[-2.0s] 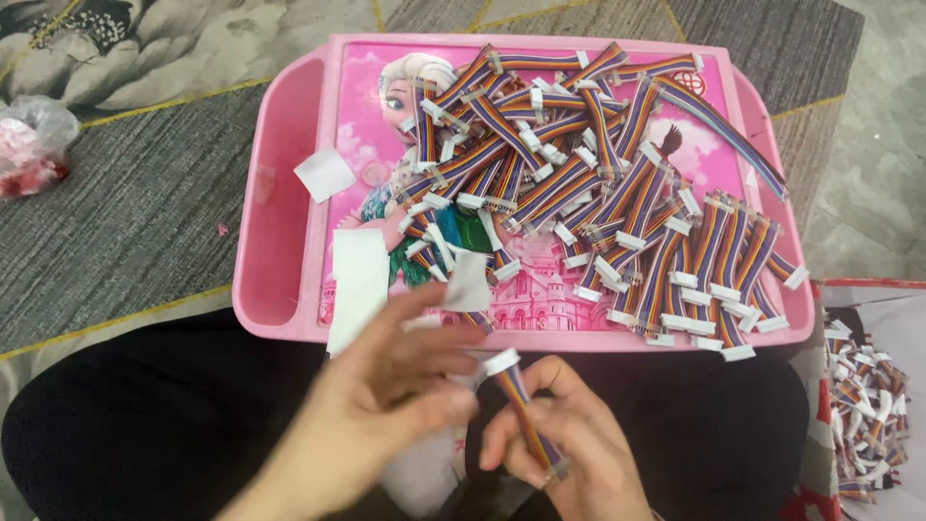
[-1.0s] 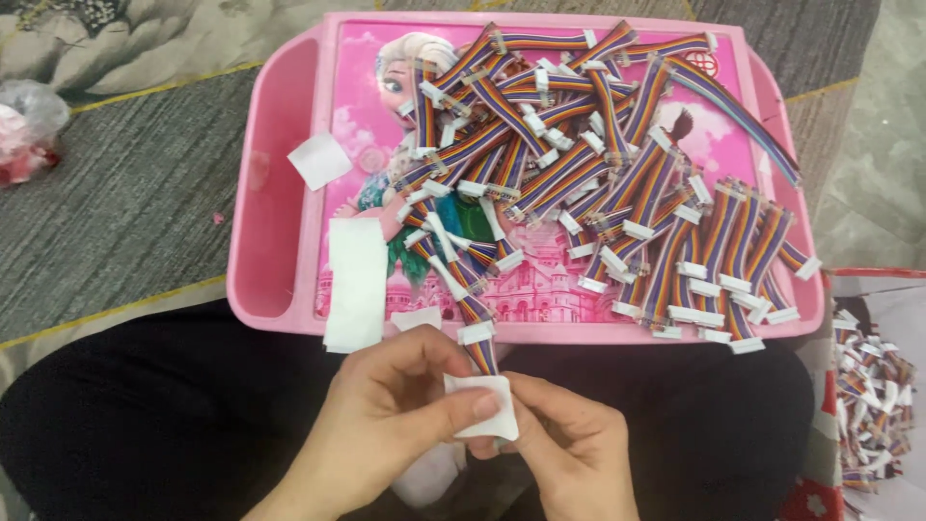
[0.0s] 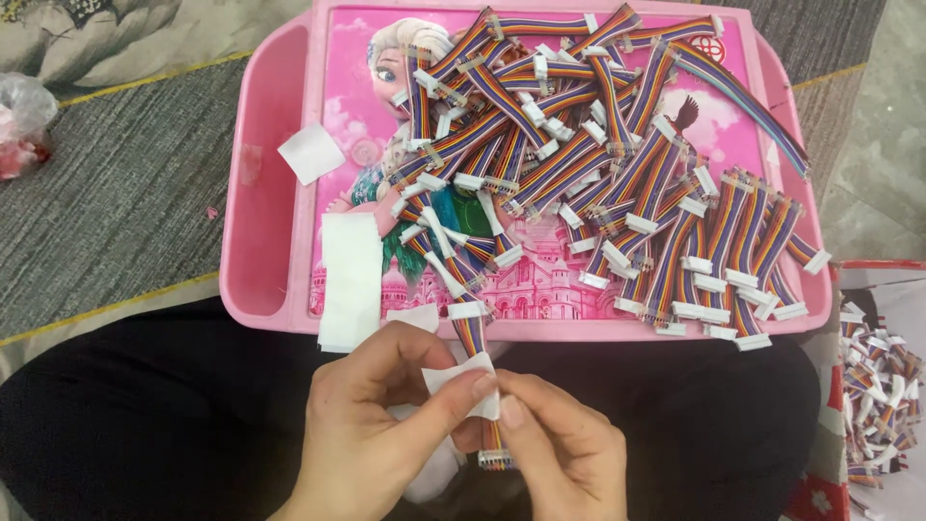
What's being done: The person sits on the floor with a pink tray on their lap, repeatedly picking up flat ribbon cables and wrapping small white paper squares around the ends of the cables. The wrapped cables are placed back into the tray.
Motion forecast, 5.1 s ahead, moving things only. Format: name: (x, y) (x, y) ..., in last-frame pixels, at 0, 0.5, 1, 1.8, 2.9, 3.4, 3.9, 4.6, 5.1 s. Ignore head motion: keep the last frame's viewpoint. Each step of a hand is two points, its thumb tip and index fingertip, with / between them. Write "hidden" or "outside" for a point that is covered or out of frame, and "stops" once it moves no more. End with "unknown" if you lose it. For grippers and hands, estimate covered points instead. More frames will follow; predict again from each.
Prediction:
rainbow ribbon cable: (482, 385) (483, 412) (484, 450) (486, 440) hidden hidden hidden hidden hidden
white paper square: (463, 388) (466, 402) (475, 439) (486, 443) hidden hidden hidden hidden hidden
rainbow ribbon cable: (457, 52) (457, 52) (457, 52) (457, 52) (457, 52) (427, 66) (477, 360) (459, 454) (545, 310)
left hand: (478, 394)/(457, 389) (453, 358)/(444, 289) (455, 467)/(464, 453) (455, 460)/(463, 441) (405, 252)/(417, 235) (349, 87)/(357, 67) (445, 314)/(471, 297) (437, 489)/(452, 464) (292, 319)/(297, 303)
right hand: (506, 413)/(478, 385) (484, 439)/(487, 425) (486, 467)/(515, 467) (511, 467)/(498, 444) unknown

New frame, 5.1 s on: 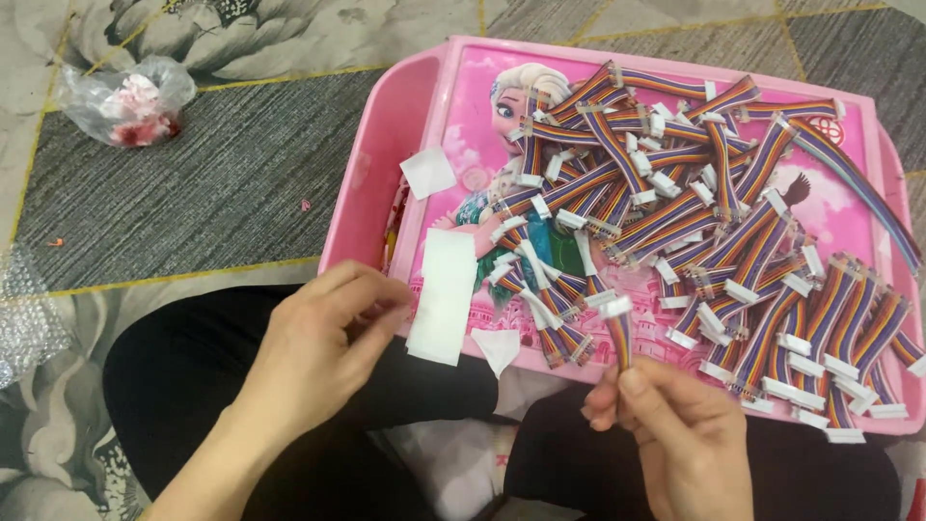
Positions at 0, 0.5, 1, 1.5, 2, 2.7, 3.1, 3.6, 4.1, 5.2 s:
rainbow ribbon cable: (622, 355) (606, 356) (609, 377) (562, 394) (554, 381) (556, 438) (555, 465) (566, 459) (546, 326) hidden
white paper square: (427, 172) (430, 176) (535, 370) (556, 428) (546, 402) (556, 421) (560, 468) (572, 460) hidden hidden
rainbow ribbon cable: (616, 152) (616, 152) (616, 152) (616, 152) (616, 152) (616, 152) (616, 152) (616, 152) (616, 152) (614, 369)
left hand: (401, 323)/(406, 309) (410, 174)/(400, 168) (557, 421)/(536, 293) (572, 450)/(564, 448) (575, 427)/(556, 428) (545, 459)/(547, 463) (553, 506)/(556, 483) (546, 467)/(544, 454) (564, 351)/(576, 326) (601, 418)/(600, 398)
right hand: (633, 387)/(606, 376) (619, 379)/(598, 366) (629, 408)/(598, 398) (583, 439)/(568, 399) (583, 436)/(574, 409) (574, 470)/(585, 464) (593, 473)/(580, 462) (570, 482)/(572, 455) (602, 423)/(617, 364) (624, 400)/(600, 377)

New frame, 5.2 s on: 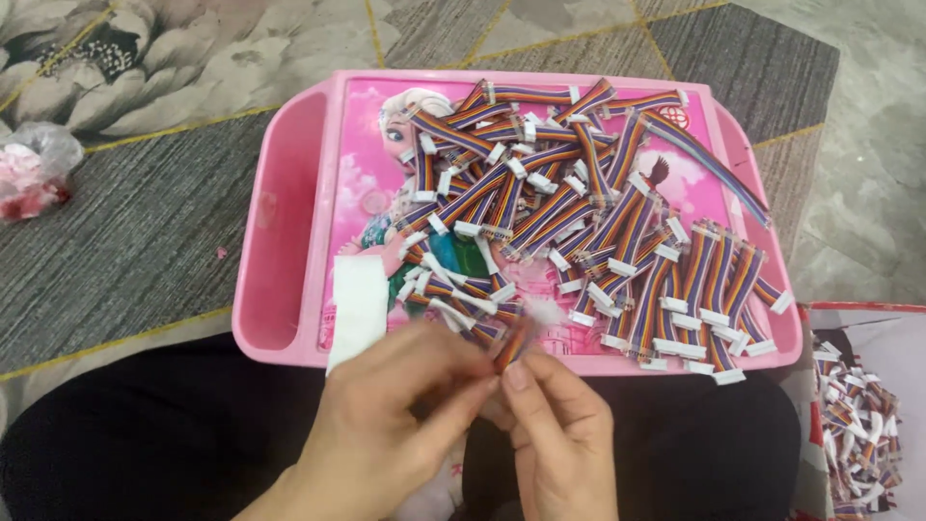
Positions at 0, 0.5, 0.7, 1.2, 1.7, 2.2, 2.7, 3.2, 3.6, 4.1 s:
rainbow ribbon cable: (511, 352) (457, 443) (435, 450) (507, 351) (506, 352) (505, 346) (461, 410) (475, 411) (452, 399) (449, 388)
white paper square: hidden hidden hidden hidden hidden (377, 409) (389, 431) (410, 419) (443, 420) (443, 402)
left hand: (484, 396)/(479, 379) (447, 450)/(444, 452) (411, 452)/(413, 437) (326, 343)/(322, 334) (336, 343)/(327, 338) (369, 472)/(360, 463) (412, 453)/(409, 389) (411, 448)/(408, 379) (442, 435)/(434, 448) (451, 410)/(436, 429)
right hand: (519, 378)/(498, 361) (472, 470)/(451, 481) (465, 467)/(449, 488) (522, 368)/(499, 366) (518, 363)/(497, 363) (515, 359)/(495, 358) (477, 415)/(453, 434) (493, 418)/(467, 436) (469, 429)/(452, 399) (477, 424)/(466, 404)

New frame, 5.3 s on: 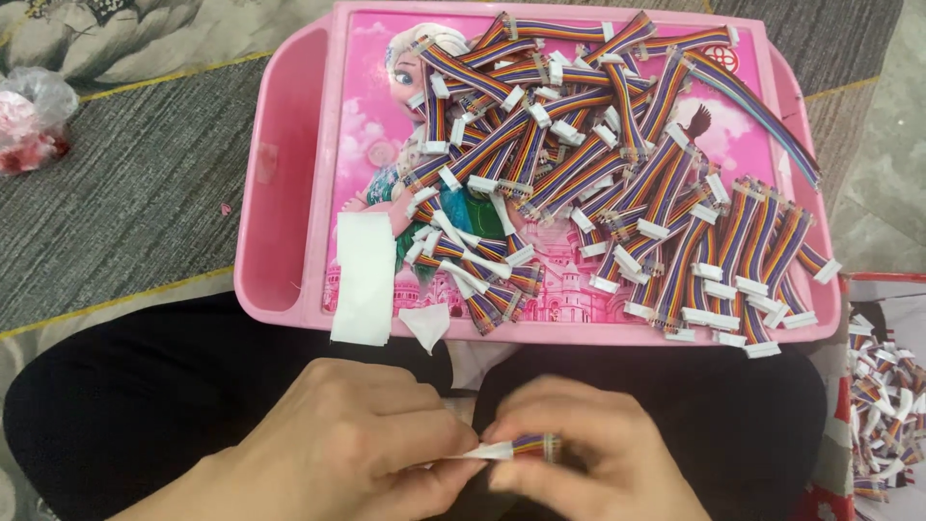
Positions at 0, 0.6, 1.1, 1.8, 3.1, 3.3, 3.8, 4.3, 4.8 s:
rainbow ribbon cable: hidden hidden hidden (503, 310) (556, 322) (552, 321) (547, 317) stops
left hand: (456, 458)/(443, 460) (452, 452)/(463, 426) (471, 222)/(465, 194) (446, 313)/(477, 307) (328, 307)/(328, 294) (326, 304)/(325, 293) (337, 307)/(328, 296) (340, 310)/(329, 292) (368, 418)/(363, 401)
right hand: (497, 480)/(493, 452) (489, 459)/(492, 443) (552, 370)/(569, 295) (537, 353)/(517, 302) (568, 343)/(543, 339) (565, 343)/(541, 335) (556, 338)/(536, 332) (555, 331)/(537, 322) (559, 327)/(539, 320)

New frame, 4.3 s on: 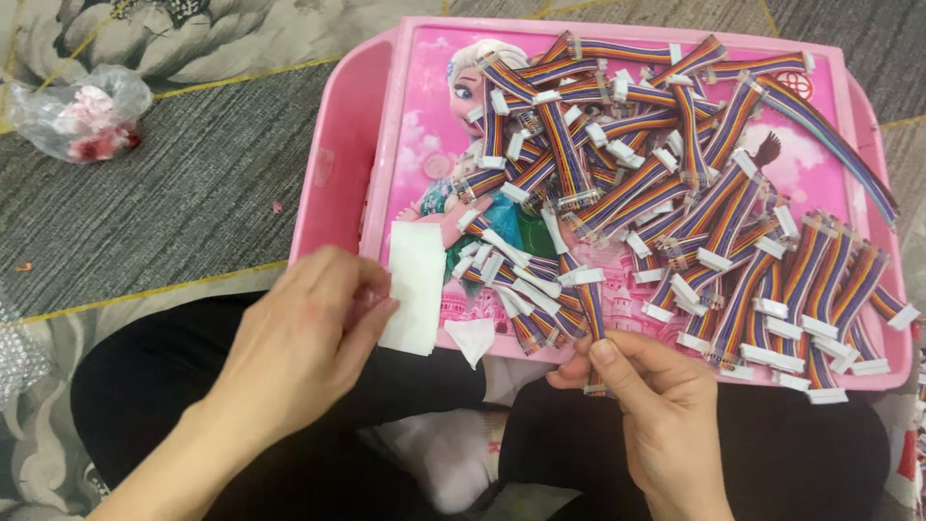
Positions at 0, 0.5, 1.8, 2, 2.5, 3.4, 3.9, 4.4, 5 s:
rainbow ribbon cable: (595, 329) (598, 329) (555, 435) (579, 427) (587, 458) (560, 462) (566, 438) (546, 451) (558, 411)
white paper square: hidden (431, 371) (475, 461) (493, 427) (522, 390) (521, 393) (498, 395) (513, 383) (516, 399)
left hand: (388, 314)/(378, 295) (413, 426)/(410, 408) (489, 422)/(472, 424) (465, 366)/(466, 356) (504, 434)/(506, 421) (492, 446)/(500, 427) (492, 438)/(493, 426) (493, 432)/(490, 425) (491, 428)/(503, 431)
right hand: (603, 350)/(583, 338) (608, 346)/(585, 337) (529, 468)/(510, 454) (541, 452)/(534, 452) (531, 459)/(535, 430) (524, 473)/(522, 439) (521, 452)/(517, 429) (515, 463)/(513, 420) (519, 444)/(519, 425)

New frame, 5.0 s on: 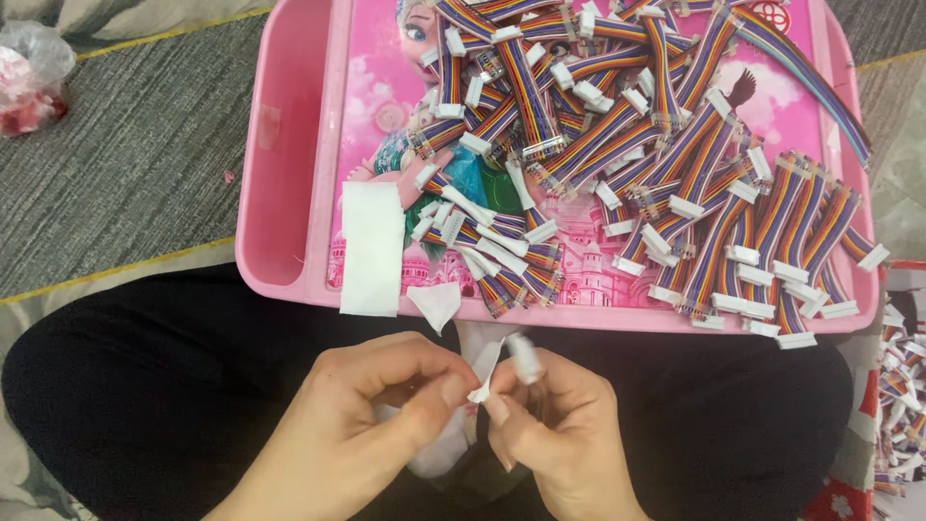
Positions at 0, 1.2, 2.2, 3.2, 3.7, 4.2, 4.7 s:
rainbow ribbon cable: (531, 379) (710, 384) (533, 442) (560, 402) (600, 382) (592, 427) (538, 365)
white paper square: (485, 369) (397, 359) (430, 418) (412, 384) (279, 224) (297, 220) (297, 220)
white paper square: hidden (619, 378) (587, 313) (542, 305) (513, 377) (501, 446) (479, 242)
left hand: (455, 402)/(470, 404) (348, 357)/(360, 351) (462, 430)/(464, 379) (362, 368)/(346, 328) (325, 271)/(296, 212) (479, 430)/(486, 414) (489, 388)/(448, 258)
right hand: (491, 414)/(490, 396) (659, 413)/(642, 398) (485, 448)/(584, 289) (493, 450)/(548, 277) (579, 417)/(541, 416) (577, 458)/(541, 474) (562, 359)/(503, 350)

